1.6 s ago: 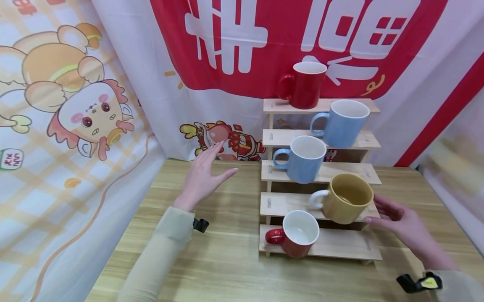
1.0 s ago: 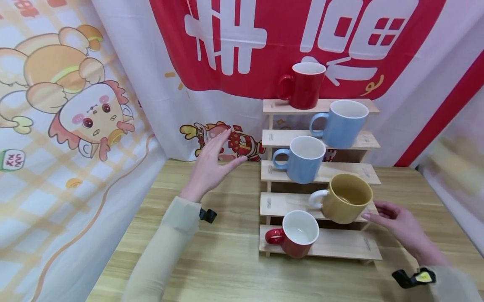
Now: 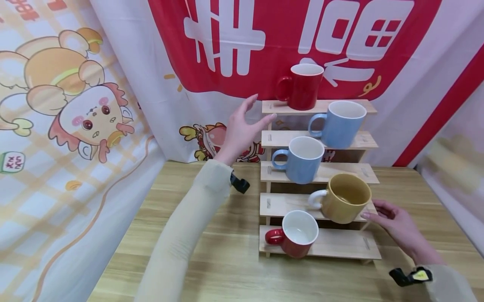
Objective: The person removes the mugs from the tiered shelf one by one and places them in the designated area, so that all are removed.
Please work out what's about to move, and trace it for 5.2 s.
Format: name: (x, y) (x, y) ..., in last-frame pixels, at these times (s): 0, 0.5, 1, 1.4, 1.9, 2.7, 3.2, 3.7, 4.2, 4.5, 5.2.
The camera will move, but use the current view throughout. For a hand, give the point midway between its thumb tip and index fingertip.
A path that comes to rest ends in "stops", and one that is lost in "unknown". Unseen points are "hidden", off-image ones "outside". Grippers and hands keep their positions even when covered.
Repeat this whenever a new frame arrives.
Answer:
red mug with white interior: (303, 86) (303, 86) (303, 87) (301, 86) (287, 85) (226, 109) (201, 133) (192, 162) (185, 175) (182, 176) (180, 173)
left hand: (262, 105) (281, 85) (284, 81) (283, 83) (267, 84) (205, 113) (184, 140) (177, 170) (172, 181) (170, 180) (169, 179)

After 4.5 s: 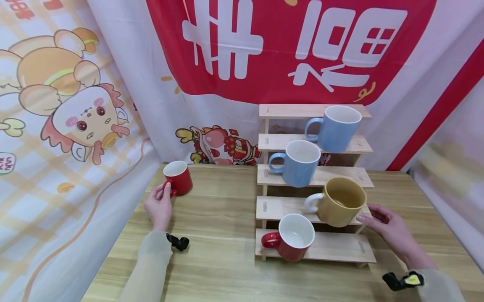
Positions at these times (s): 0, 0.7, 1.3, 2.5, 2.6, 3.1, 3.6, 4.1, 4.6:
left hand: (165, 183) (164, 181) (160, 160) (277, 131) (283, 128) (307, 116) (318, 118) stops

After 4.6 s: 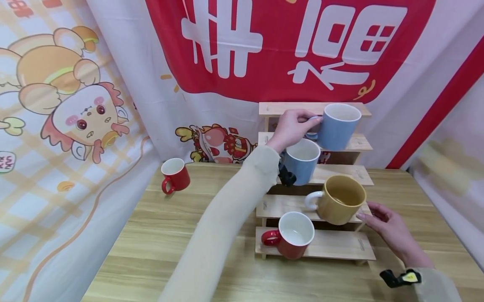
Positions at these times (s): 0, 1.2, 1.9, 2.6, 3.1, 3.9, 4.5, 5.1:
light blue mug: (338, 127) (303, 101) (247, 108) (216, 138) (211, 161) (197, 178) stops
left hand: (316, 119) (277, 101) (223, 109) (196, 142) (194, 164) (184, 182) (185, 181) (182, 167)

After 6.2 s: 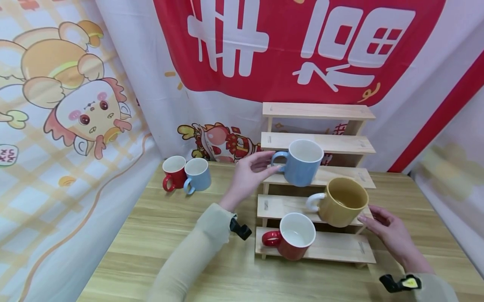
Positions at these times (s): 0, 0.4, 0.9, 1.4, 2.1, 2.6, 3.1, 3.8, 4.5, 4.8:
light blue mug: (302, 163) (303, 163) (303, 163) (304, 163) (283, 156) (248, 155) (225, 159) (224, 173) stops
left hand: (273, 159) (281, 152) (282, 152) (282, 155) (259, 153) (225, 155) (203, 160) (208, 175) (210, 178) (210, 179)

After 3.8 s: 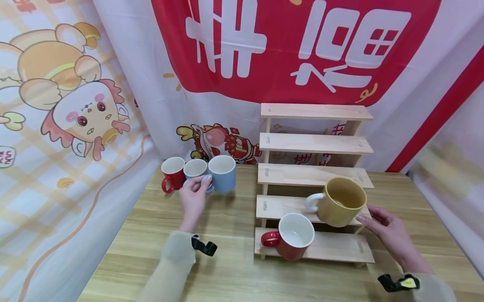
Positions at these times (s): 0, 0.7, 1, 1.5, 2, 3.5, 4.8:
left hand: (206, 176) (209, 179) (208, 179) (208, 182) (205, 175) (291, 187) (317, 199)

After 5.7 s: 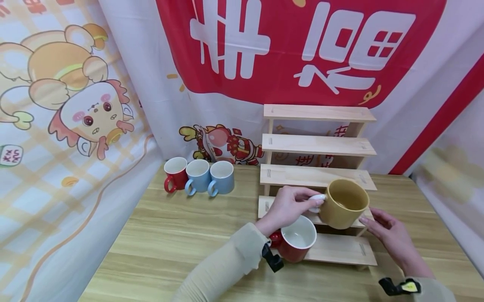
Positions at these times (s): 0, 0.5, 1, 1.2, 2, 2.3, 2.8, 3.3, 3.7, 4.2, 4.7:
yellow mug with white handle: (343, 204) (338, 194) (306, 182) (288, 179) (221, 179) (204, 188) (172, 202) (168, 204) stops
left hand: (318, 199) (310, 191) (278, 182) (261, 182) (199, 188) (182, 199) (153, 214) (152, 215) (152, 214) (151, 209) (175, 193)

